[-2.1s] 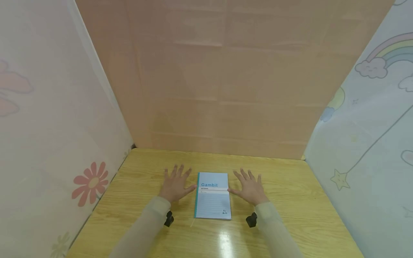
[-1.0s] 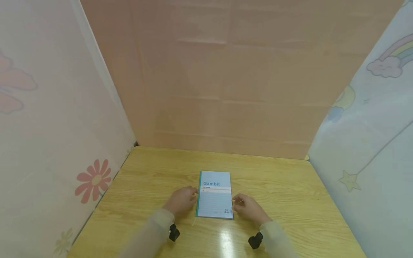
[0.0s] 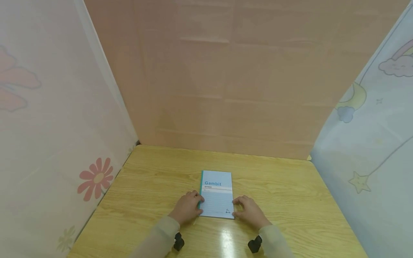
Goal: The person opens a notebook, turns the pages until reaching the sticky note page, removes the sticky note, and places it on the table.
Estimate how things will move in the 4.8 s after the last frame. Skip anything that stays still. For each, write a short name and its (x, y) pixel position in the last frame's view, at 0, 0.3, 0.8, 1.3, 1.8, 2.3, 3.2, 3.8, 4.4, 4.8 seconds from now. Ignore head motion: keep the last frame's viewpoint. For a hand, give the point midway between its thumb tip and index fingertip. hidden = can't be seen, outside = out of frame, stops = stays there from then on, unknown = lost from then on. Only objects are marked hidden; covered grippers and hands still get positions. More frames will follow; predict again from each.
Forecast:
left hand: (206, 210) (206, 209) (206, 210) (206, 209) (224, 209) (236, 218) (237, 221) (235, 213) (219, 203) (202, 200)

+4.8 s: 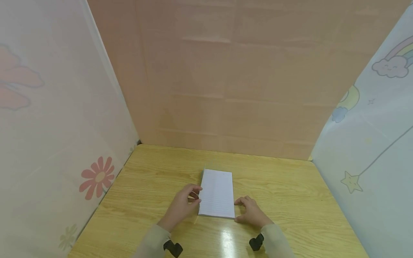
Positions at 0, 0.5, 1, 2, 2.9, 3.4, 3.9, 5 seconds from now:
light blue notebook: (216, 193) (208, 191) (202, 190) stops
left hand: (204, 198) (185, 199) (171, 202) (169, 210) (171, 197) (192, 182) (219, 192) (226, 217)

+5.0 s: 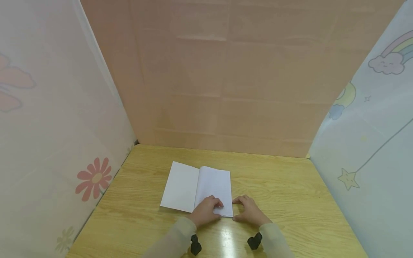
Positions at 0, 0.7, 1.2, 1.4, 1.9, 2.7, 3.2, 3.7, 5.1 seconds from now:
left hand: (225, 216) (224, 210) (221, 208) (220, 205) (210, 195) (186, 194) (173, 198) (167, 204) (167, 209)

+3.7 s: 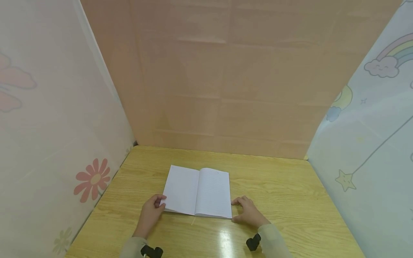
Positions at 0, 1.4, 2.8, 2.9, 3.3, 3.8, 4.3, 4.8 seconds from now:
left hand: (166, 205) (165, 210) (212, 190) (216, 192) (223, 203) (225, 214) (226, 217) (226, 217)

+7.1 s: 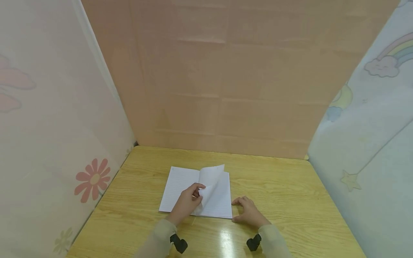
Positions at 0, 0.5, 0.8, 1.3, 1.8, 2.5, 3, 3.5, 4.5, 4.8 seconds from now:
left hand: (206, 195) (191, 194) (181, 195) (170, 200) (165, 206) (164, 210) (163, 208) (175, 188) (222, 199) (229, 209)

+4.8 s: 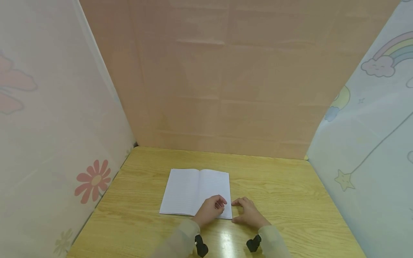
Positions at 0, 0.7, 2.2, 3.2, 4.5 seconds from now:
left hand: (228, 209) (230, 216) (228, 213) (213, 196) (174, 201)

